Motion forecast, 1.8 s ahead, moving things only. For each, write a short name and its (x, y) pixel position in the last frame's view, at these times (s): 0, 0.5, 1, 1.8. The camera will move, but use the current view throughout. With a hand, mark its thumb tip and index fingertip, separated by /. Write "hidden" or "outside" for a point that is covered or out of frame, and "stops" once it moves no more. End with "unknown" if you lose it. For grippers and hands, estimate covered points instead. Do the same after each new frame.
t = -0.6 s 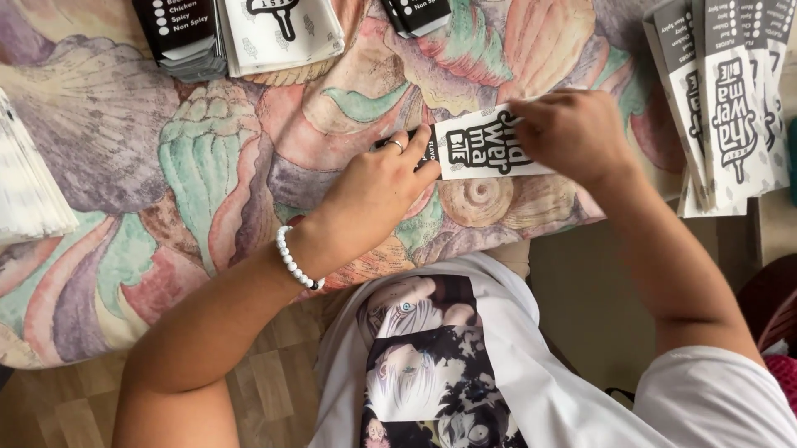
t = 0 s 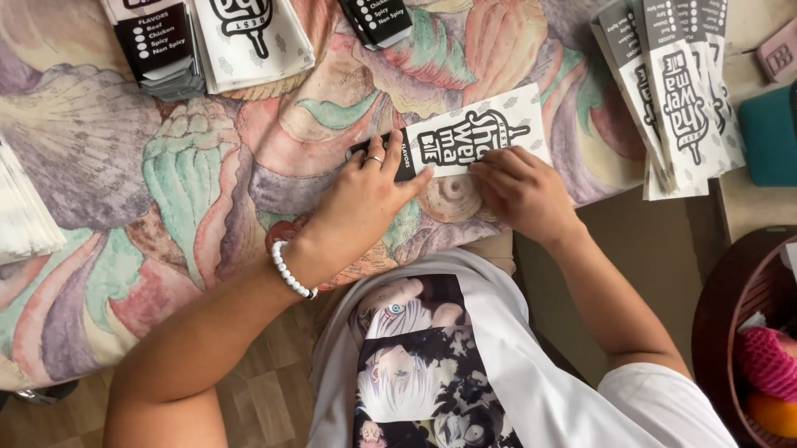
left hand: (385, 186)/(431, 167) (368, 201)/(393, 157) (363, 180)/(398, 155) (351, 182)/(412, 159)
right hand: (479, 179)/(472, 166) (570, 163)/(562, 159) outside outside

